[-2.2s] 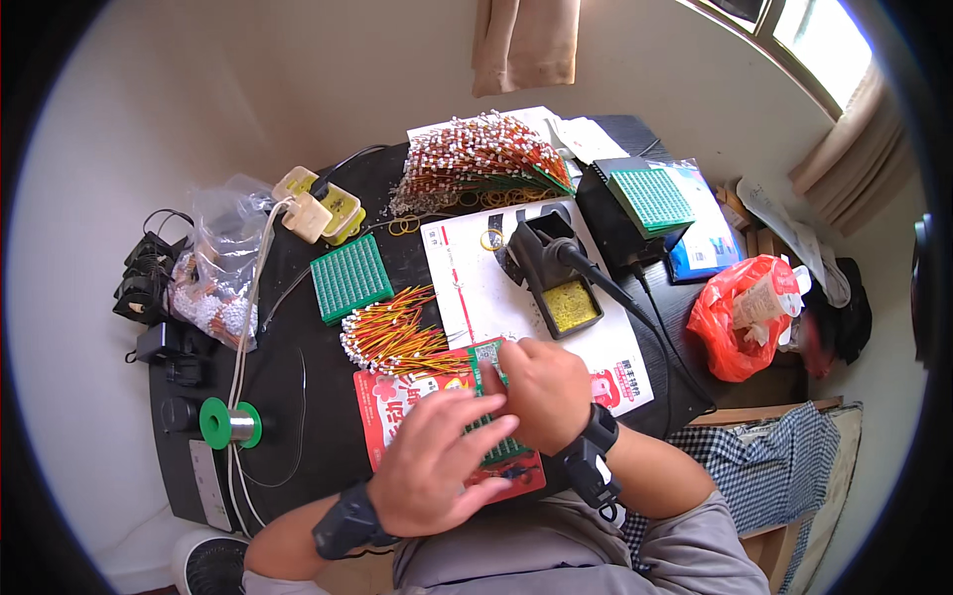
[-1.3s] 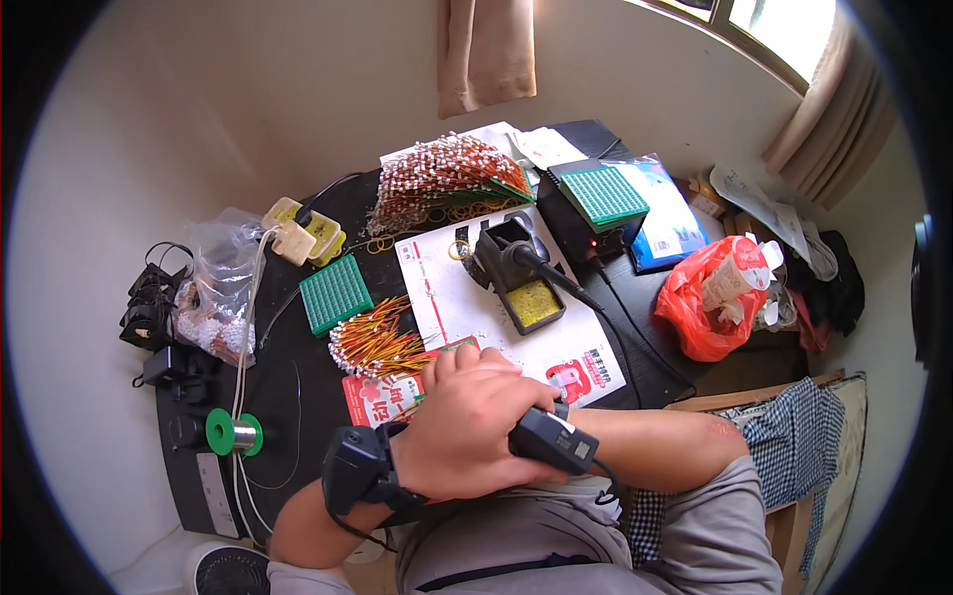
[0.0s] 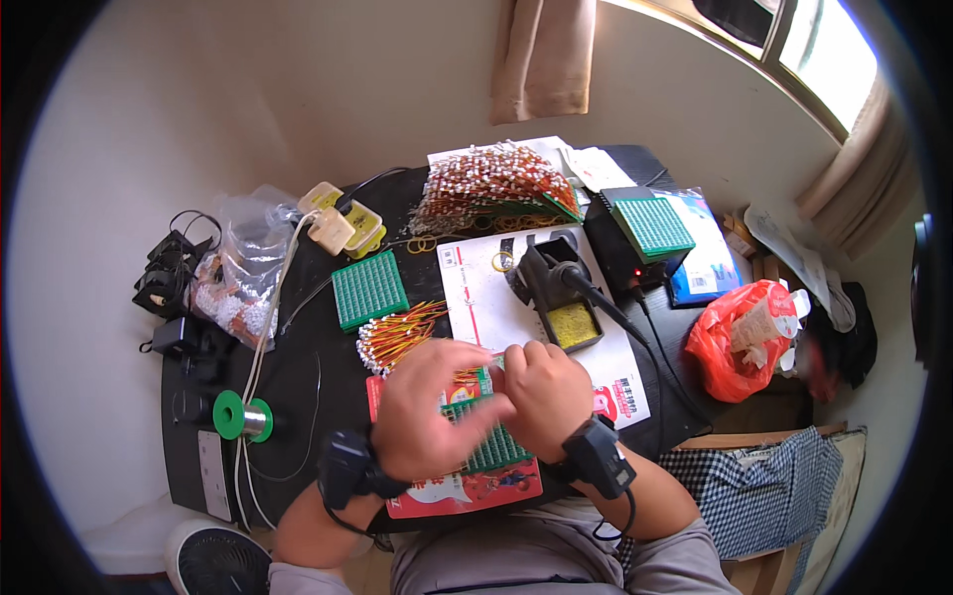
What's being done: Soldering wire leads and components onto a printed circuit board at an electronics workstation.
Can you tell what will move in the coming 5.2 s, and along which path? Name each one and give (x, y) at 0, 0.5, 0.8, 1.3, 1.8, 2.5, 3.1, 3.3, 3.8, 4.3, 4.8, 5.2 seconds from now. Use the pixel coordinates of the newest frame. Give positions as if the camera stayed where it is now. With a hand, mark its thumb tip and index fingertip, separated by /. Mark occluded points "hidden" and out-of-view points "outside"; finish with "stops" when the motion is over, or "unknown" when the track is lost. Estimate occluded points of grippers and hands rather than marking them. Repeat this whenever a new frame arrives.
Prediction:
left hand: (507, 403)/(487, 362) (468, 392)/(464, 383) (482, 397)/(478, 388) (416, 412)/(401, 413) (431, 415)/(414, 418) (444, 390)/(420, 395) (452, 387)/(424, 390) (447, 382)/(416, 383) (485, 390)/(457, 377) (482, 393)/(459, 377) (480, 404)/(460, 388) (480, 407)/(462, 393)
right hand: (501, 374)/(514, 372) (426, 484)/(395, 359) (411, 494)/(342, 453) (420, 492)/(383, 460) (390, 490)/(367, 458) (393, 508)/(366, 463) (394, 515)/(381, 464) (398, 492)/(380, 446) (390, 488)/(360, 442) (394, 500)/(328, 448) (361, 496)/(328, 463) (365, 491)/(332, 450)

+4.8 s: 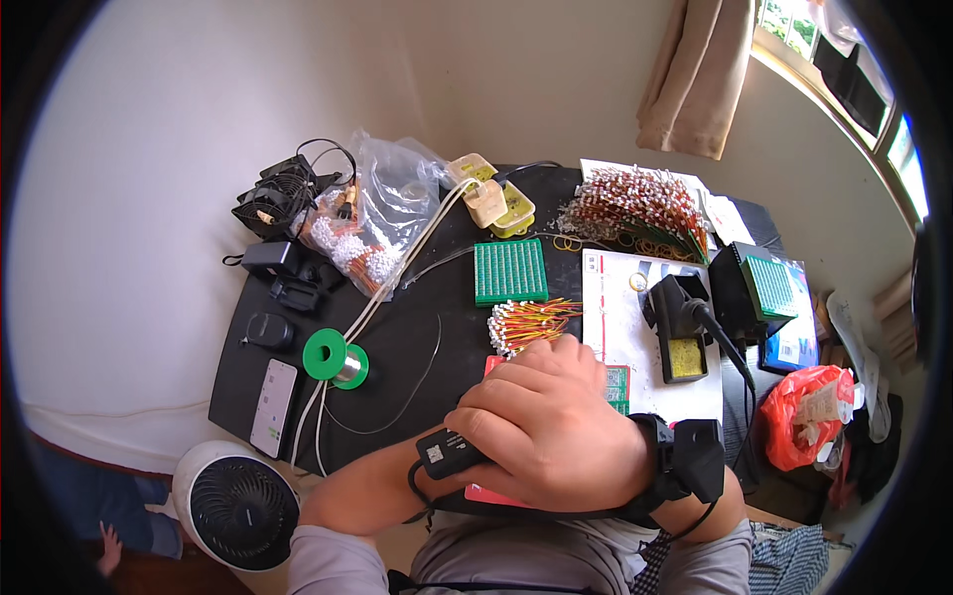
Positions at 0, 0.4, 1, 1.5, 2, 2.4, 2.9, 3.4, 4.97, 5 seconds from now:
black soldering iron: (709, 323) (709, 323) (709, 323) (709, 323) (721, 325) (749, 346) (692, 376) (700, 373) (662, 405) (664, 404)
left hand: (594, 406)/(580, 387) (592, 410)/(579, 392) (580, 416)/(569, 400) (496, 384)/(487, 384) (504, 393)/(496, 391) (500, 395)/(491, 394) (504, 400)/(496, 398) (513, 410)/(504, 406) (518, 412)/(509, 409) (521, 413)/(510, 409)
right hand: (488, 469)/(475, 430) (484, 464)/(478, 417) (526, 450)/(526, 379) (675, 378)/(696, 363) (729, 341)/(729, 325) (753, 364)/(755, 345) (665, 407)/(689, 377) (690, 386)/(706, 368) (640, 444)/(660, 418) (646, 442)/(667, 416)

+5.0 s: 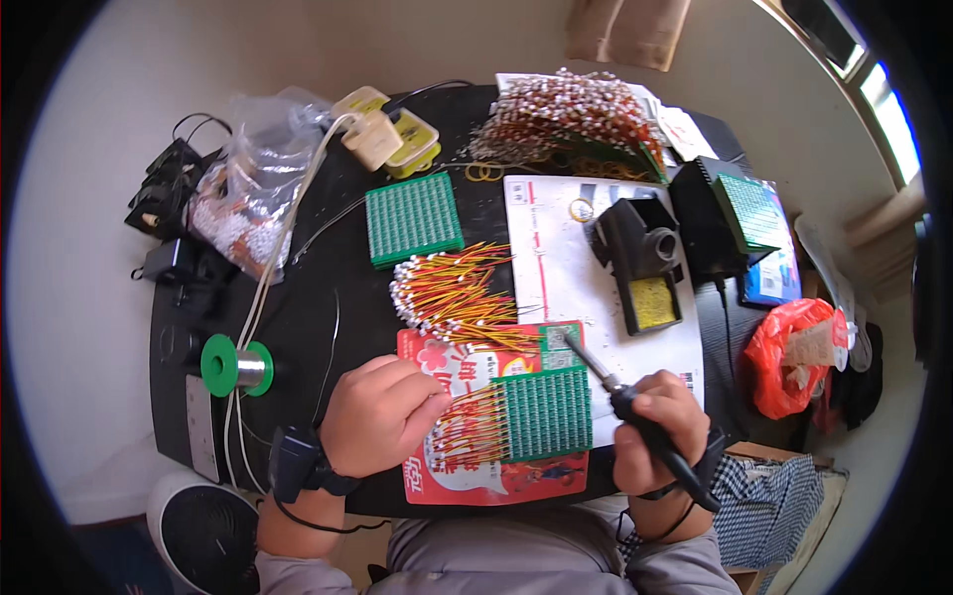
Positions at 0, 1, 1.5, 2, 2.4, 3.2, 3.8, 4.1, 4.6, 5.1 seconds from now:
black soldering iron: (631, 411) (632, 395) (628, 395) (672, 377) (665, 355) (691, 354) (674, 369) (668, 372) (647, 385) (591, 397)
red and yellow wire lead with white connector: hidden hidden (457, 332) (481, 374) (481, 399) (478, 381) (476, 366) (448, 361) (452, 372) (494, 399)
left hand: (446, 400)/(431, 399) (444, 371)/(446, 365) (443, 331)/(447, 322) (468, 385)/(492, 366) (474, 406)/(487, 396) unknown
right hand: (611, 425)/(635, 399) (626, 408)/(647, 370) (627, 425)/(645, 381) (683, 389)/(684, 360) (653, 369)/(661, 338) (713, 340)/(702, 335) (678, 377)/(683, 347) (674, 392)/(678, 358) (665, 395)/(666, 370) (603, 421)/(625, 396)

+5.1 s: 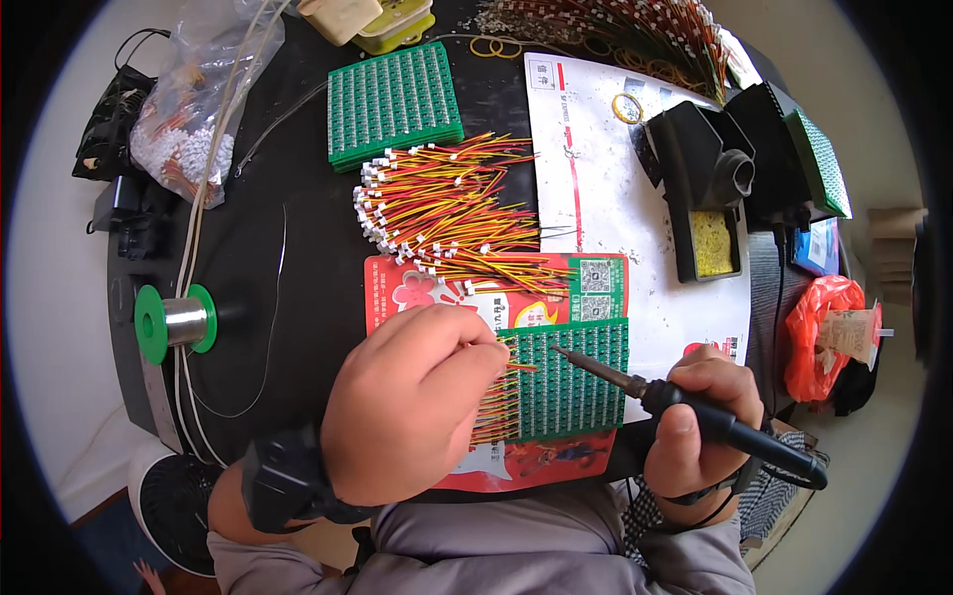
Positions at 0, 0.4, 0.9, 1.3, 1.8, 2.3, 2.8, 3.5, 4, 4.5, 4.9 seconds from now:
black soldering iron: (676, 405) (658, 409) (649, 404) (648, 404) (639, 407) (636, 407) (650, 410) (653, 412) (641, 408) (639, 408) (652, 408)
red and yellow wire lead with white connector: (506, 363) (515, 367) (510, 345) (514, 346) (513, 344) (513, 343) (513, 343) (512, 354) stops
left hand: (476, 370)/(504, 350) (500, 372)/(517, 361) (475, 370)/(507, 351) (478, 373)/(512, 351) (485, 372)/(515, 350) (487, 372)/(513, 346) (489, 374)/(509, 347) (496, 384)/(517, 363) stops
right hand: (656, 410)/(684, 376) (629, 419)/(665, 380) (617, 420)/(656, 379) (614, 424)/(657, 381) (602, 424)/(646, 382) (603, 441)/(646, 391) (623, 445)/(668, 389) (617, 429)/(656, 387) (604, 426)/(642, 383) (602, 426)/(644, 383) (622, 444)/(661, 390)

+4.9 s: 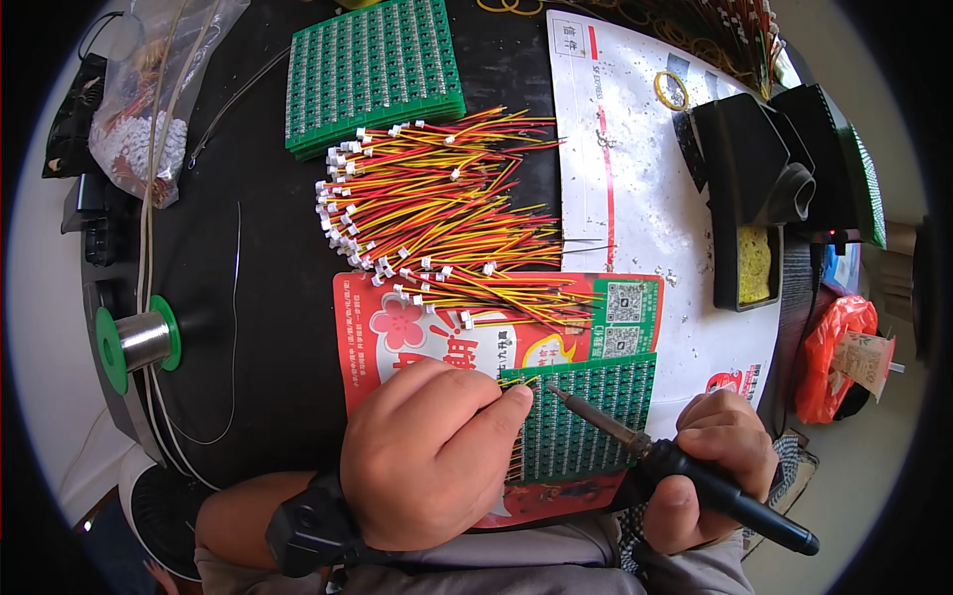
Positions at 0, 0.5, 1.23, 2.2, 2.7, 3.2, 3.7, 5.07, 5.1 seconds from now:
black soldering iron: (676, 466) (665, 462) (672, 464) (668, 463) (685, 469) (708, 472) (715, 469) (683, 466) (683, 465)
red and yellow wire lead with white connector: (512, 384) (514, 383) (514, 382) (516, 382) (511, 381) (490, 391) (490, 391) hidden hidden
red and yellow wire lead with white connector: hidden hidden hidden hidden hidden (481, 263) (434, 316) (530, 441) (532, 442)
left hand: (501, 411)/(521, 398) (499, 413)/(525, 394) (495, 403)/(521, 390) (495, 406)/(520, 394) (496, 403)/(518, 392) (440, 294)/(453, 282) (410, 328)/(415, 322) (491, 430)/(522, 410) (492, 431)/(526, 410)
right hand: (640, 509)/(686, 441) (622, 477)/(672, 433) (632, 479)/(681, 436) (621, 482)/(674, 439) (657, 521)/(697, 446) (688, 507)/(728, 442) (690, 493)/(727, 441) (653, 475)/(697, 436) (652, 474)/(697, 436)

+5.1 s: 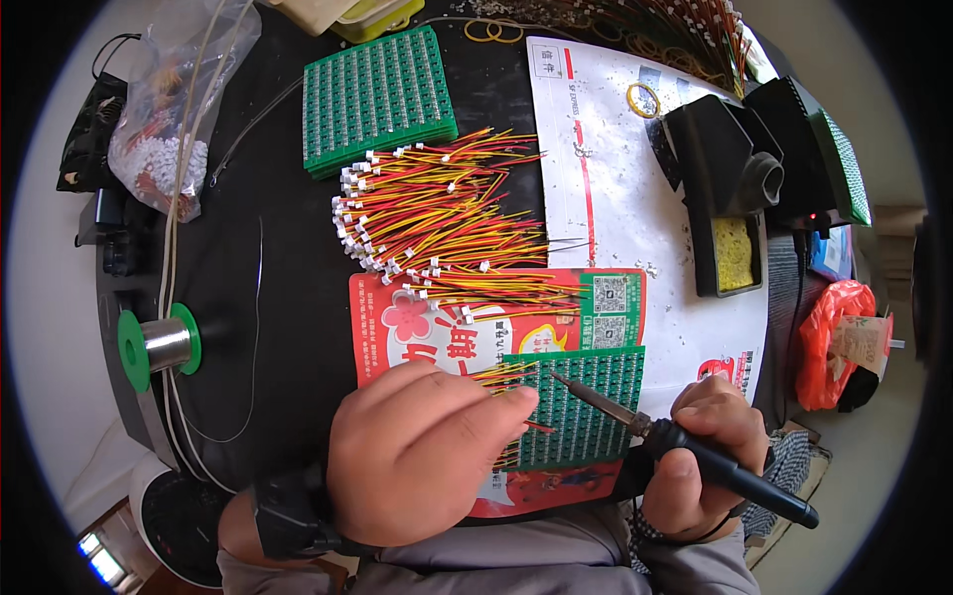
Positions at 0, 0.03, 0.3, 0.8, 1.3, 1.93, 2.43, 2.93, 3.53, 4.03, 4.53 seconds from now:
black soldering iron: (675, 443) (674, 443) (673, 443) (656, 446) (653, 445) (661, 446) (656, 448) (654, 450) (657, 449) (657, 450) (677, 447)
red and yellow wire lead with white connector: (527, 422) (529, 423) (535, 409) (517, 382) stops
right hand: (647, 454)/(686, 414) (646, 453)/(685, 413) (644, 455)/(680, 415) (623, 460)/(663, 421) (615, 460)/(660, 421) (627, 461)/(669, 423) (619, 462)/(664, 423) (620, 466)/(664, 426) (625, 486)/(667, 431) (625, 484)/(665, 430) (659, 494)/(689, 428)

